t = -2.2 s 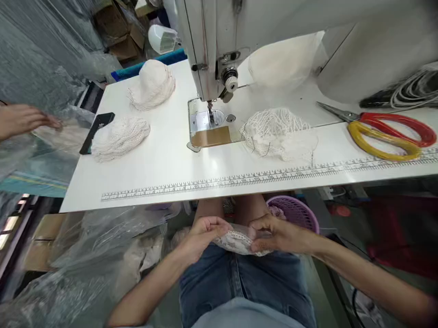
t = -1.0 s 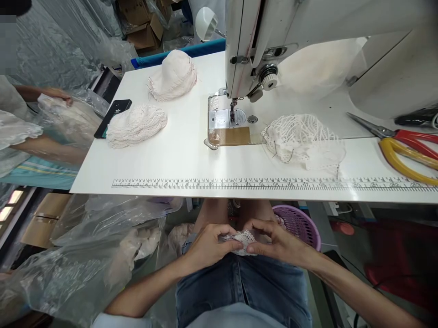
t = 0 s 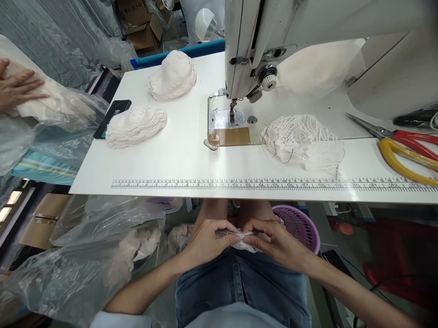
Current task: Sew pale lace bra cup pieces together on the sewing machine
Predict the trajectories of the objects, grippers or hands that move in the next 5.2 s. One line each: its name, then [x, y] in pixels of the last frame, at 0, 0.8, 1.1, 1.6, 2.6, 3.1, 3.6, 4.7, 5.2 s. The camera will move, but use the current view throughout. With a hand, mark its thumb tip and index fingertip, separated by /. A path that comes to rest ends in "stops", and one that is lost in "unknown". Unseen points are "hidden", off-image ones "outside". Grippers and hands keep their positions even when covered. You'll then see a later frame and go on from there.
pale lace bra cup with mesh lining: [244, 241] [243, 243] [238, 247] [209, 155] [220, 136] [213, 126] [212, 115] [212, 113] [216, 119]
left hand: [240, 236]/[241, 237] [239, 236]/[233, 241] [233, 235]/[230, 240] [222, 124]/[221, 129] [225, 128]/[225, 131] [223, 118]/[227, 120] [231, 125]/[231, 129] [226, 123]/[229, 127] [218, 108]/[218, 111]
right hand: [244, 236]/[247, 242] [242, 239]/[250, 246] [240, 240]/[255, 247] [248, 137]/[250, 145] [243, 130]/[227, 132] [235, 142]/[229, 131] [238, 133]/[232, 132] [236, 140]/[231, 128] [246, 122]/[238, 117]

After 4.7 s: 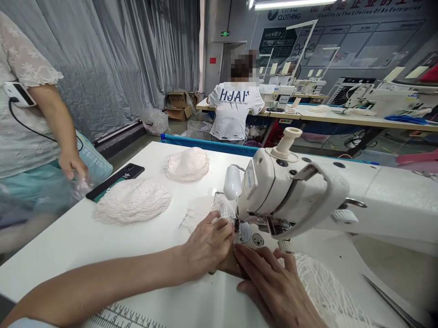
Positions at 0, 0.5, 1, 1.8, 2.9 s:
pale lace bra cup with mesh lining: [216, 219] [218, 227] outside hidden outside
left hand: [228, 237]/[230, 242] [222, 210]/[222, 215] outside unknown
right hand: [237, 278]/[234, 250] [252, 256]/[242, 240] outside unknown

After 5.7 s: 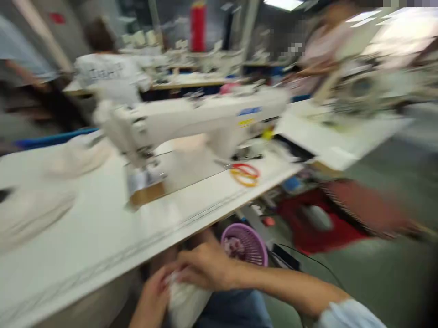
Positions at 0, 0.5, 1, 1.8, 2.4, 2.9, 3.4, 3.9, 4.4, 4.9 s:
pale lace bra cup with mesh lining: [186, 301] [173, 309] [170, 315] [166, 327] outside outside outside outside outside outside
left hand: [204, 253]/[205, 250] [176, 305]/[184, 281] [169, 304]/[176, 297] outside/[172, 325] outside outside outside outside outside outside
right hand: [189, 273]/[188, 264] [169, 290]/[173, 295] [168, 293]/[173, 296] outside/[145, 305] outside/[174, 326] outside/[184, 326] [183, 327]/outside [190, 313]/[190, 323] [180, 324]/outside outside

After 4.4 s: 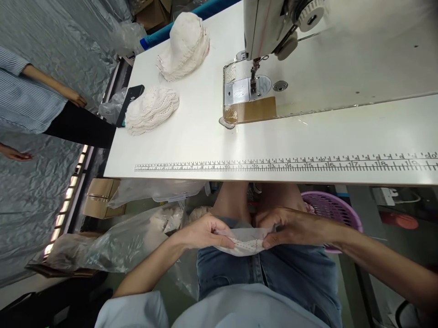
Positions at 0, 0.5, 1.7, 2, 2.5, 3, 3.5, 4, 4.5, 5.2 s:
pale lace bra cup with mesh lining: [243, 241] [246, 240] [255, 238] [242, 228] [252, 215] [254, 231] [258, 230] [261, 236] [255, 238] [252, 238]
left hand: [237, 248]/[239, 243] [240, 250]/[238, 246] [252, 246]/[248, 245] [249, 227]/[241, 228] [237, 213]/[238, 204] [250, 243]/[244, 232] [255, 236]/[251, 234] [256, 240]/[255, 242] [246, 244]/[248, 240] [239, 244]/[245, 242]
right hand: [262, 248]/[264, 253] [256, 248]/[259, 250] [263, 243]/[265, 247] [254, 223]/[250, 211] [256, 215]/[254, 223] [263, 228]/[261, 233] [261, 224]/[262, 234] [261, 236]/[264, 239] [263, 234]/[266, 235] [264, 234]/[266, 235]

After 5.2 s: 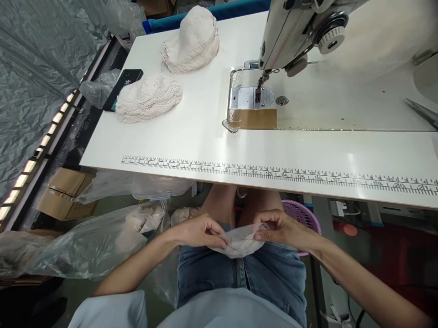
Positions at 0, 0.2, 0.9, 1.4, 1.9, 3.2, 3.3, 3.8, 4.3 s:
right hand: [254, 237]/[254, 238] [256, 236]/[260, 237] [249, 239]/[254, 242] [248, 239]/[255, 240] [246, 240]/[250, 241] [241, 241]/[244, 241] [241, 241]/[244, 242] [237, 240]/[242, 244] [238, 242]/[246, 246]

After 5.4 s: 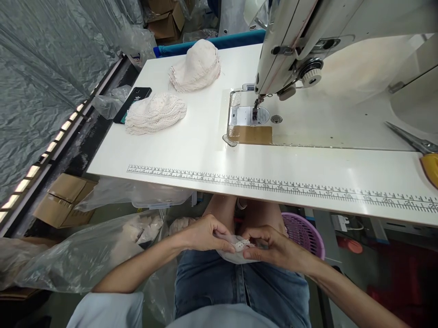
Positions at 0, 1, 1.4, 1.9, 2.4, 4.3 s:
pale lace bra cup with mesh lining: [237, 249] [236, 246] [237, 250] [241, 253] [246, 255] [255, 254]
left hand: [237, 252]/[235, 249] [235, 245]/[229, 249] [245, 256]/[242, 243] [245, 260]/[239, 254] [254, 257]/[247, 250] [267, 254]/[261, 248]
right hand: [242, 253]/[244, 255] [239, 247]/[244, 253] [237, 250]/[243, 258] [246, 256]/[253, 263] [251, 251]/[257, 260] unknown

